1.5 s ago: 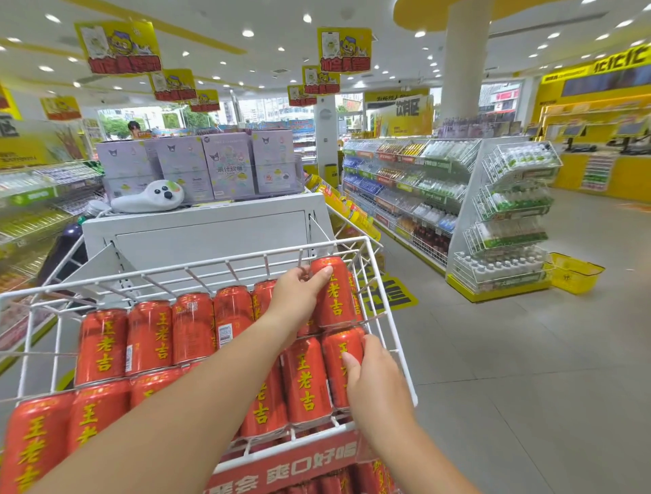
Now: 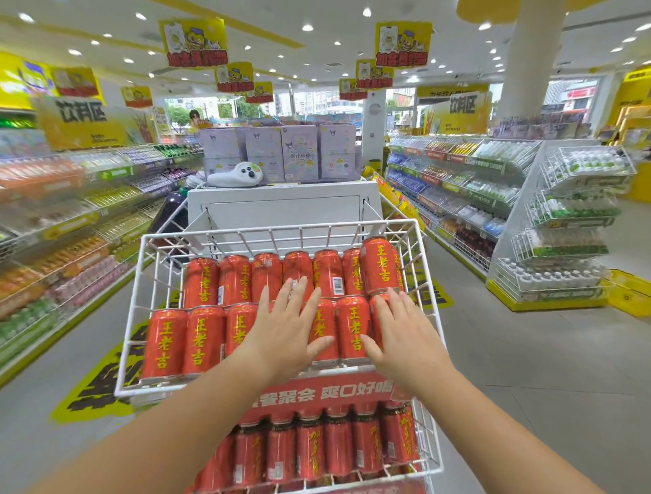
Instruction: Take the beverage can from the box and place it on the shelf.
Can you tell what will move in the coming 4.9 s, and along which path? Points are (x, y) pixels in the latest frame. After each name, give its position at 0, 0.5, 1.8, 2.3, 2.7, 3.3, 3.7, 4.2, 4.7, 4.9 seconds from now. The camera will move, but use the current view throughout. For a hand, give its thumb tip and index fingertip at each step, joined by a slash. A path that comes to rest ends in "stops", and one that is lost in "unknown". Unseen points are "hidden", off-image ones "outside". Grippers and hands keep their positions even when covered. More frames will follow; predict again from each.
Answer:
red beverage can: hidden hidden outside outside outside outside outside outside (41, 350) (105, 301)
red beverage can: hidden hidden outside outside outside outside outside outside (147, 383) (203, 323)
left hand: (333, 332)/(319, 283) (203, 437)/(200, 377) outside outside outside outside outside outside (17, 338)/(38, 312) (104, 286)/(100, 269)
right hand: (360, 332)/(377, 292) (257, 411)/(279, 351) outside outside outside outside outside outside (89, 376)/(153, 331) (165, 306)/(211, 276)

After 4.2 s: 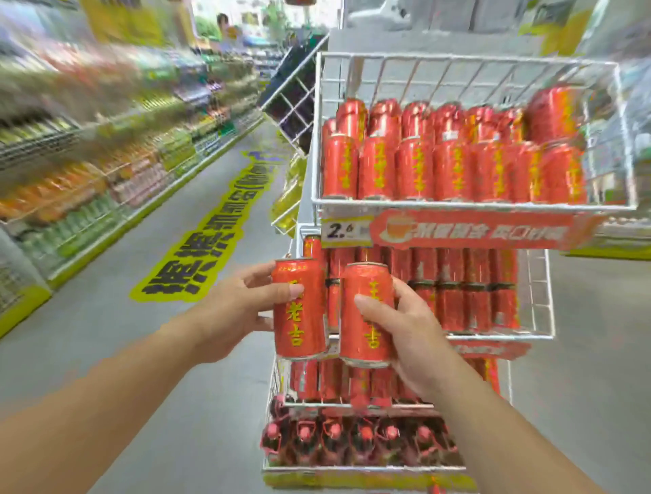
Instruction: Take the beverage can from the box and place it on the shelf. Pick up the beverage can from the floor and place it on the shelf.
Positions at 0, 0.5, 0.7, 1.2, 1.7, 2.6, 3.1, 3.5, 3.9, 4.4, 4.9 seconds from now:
red beverage can: (299, 309) (353, 72) (359, 66) (349, 94) (349, 108) (341, 110) stops
red beverage can: (367, 315) (442, 136) (446, 115) (395, 109) (383, 118) (371, 121) (373, 111) stops
left hand: (303, 301)/(308, 278) (366, 41)/(365, 28) (373, 46)/(368, 27) (364, 79)/(348, 57) (362, 87)/(336, 87) (350, 96)/(330, 81) (355, 135)/(323, 125) (327, 267)/(316, 227) (370, 398)/(358, 345) outside/(350, 477) outside
right hand: (352, 305)/(353, 285) (427, 93)/(434, 90) (438, 71)/(455, 64) (387, 78)/(402, 76) (382, 78)/(391, 93) (376, 93)/(396, 83) (383, 151)/(398, 120) (380, 264)/(405, 227) (420, 406)/(438, 359) outside outside

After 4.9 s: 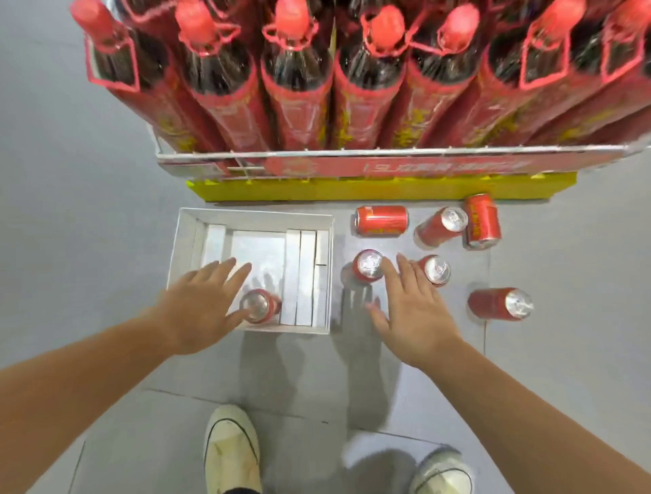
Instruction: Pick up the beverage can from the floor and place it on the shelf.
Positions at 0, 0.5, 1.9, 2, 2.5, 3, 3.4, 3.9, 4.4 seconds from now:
left hand: (248, 306)/(243, 264) (243, 326)/(272, 291) unknown
right hand: (370, 295)/(389, 254) (353, 285)/(375, 252) unknown

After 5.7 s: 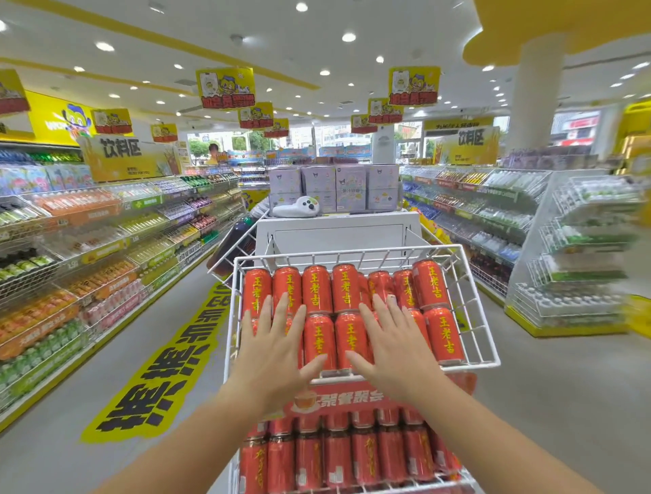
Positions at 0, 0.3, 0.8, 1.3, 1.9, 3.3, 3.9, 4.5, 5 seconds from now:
red beverage can: outside outside outside outside outside outside (412, 345) (378, 282) (377, 286)
red beverage can: outside outside outside outside outside outside (485, 346) (410, 280) (405, 284)
left hand: (325, 353)/(298, 311) (334, 442)/(308, 378) outside outside outside outside (425, 336)/(414, 337) (395, 267)/(373, 269) (389, 270)/(365, 276)
right hand: (347, 346)/(361, 298) (364, 434)/(380, 368) outside outside outside outside (476, 330)/(482, 322) (403, 267)/(410, 277) (396, 268)/(409, 269)

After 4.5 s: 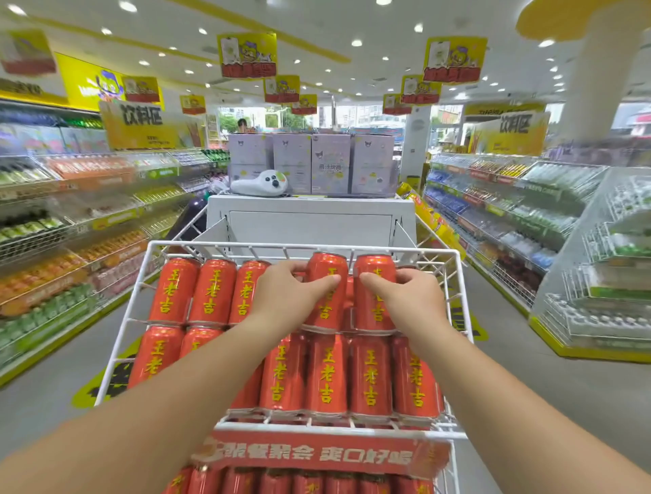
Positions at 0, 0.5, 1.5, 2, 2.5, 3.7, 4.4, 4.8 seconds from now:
left hand: (346, 276)/(323, 274) (344, 278)/(317, 281) (326, 288)/(304, 278) (336, 303)/(313, 265) (318, 390)/(301, 325) outside outside outside
right hand: (362, 276)/(373, 290) (354, 276)/(381, 277) (372, 285)/(389, 276) (362, 309)/(384, 285) (338, 395)/(369, 328) outside outside outside

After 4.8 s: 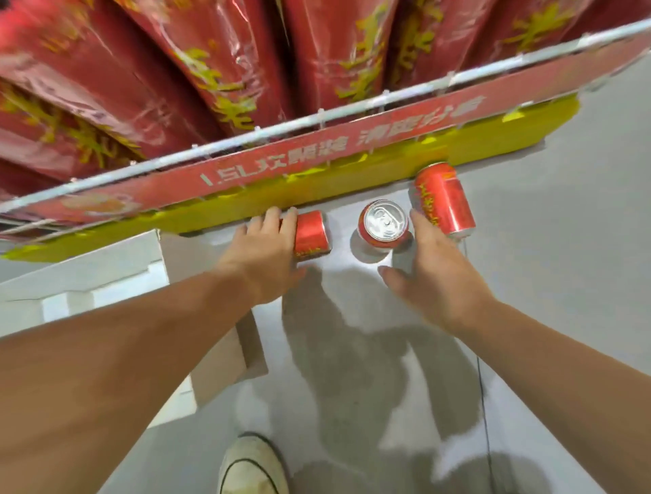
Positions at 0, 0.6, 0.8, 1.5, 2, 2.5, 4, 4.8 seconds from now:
red beverage can: (301, 235) (305, 243) (321, 202) hidden hidden hidden hidden hidden
red beverage can: (384, 227) (425, 212) (528, 148) hidden hidden hidden hidden hidden
left hand: (306, 268)/(291, 213) (325, 257)/(287, 212) (345, 214)/(305, 126) unknown
right hand: (380, 268)/(402, 222) (409, 234)/(422, 200) (504, 193)/(527, 125) unknown

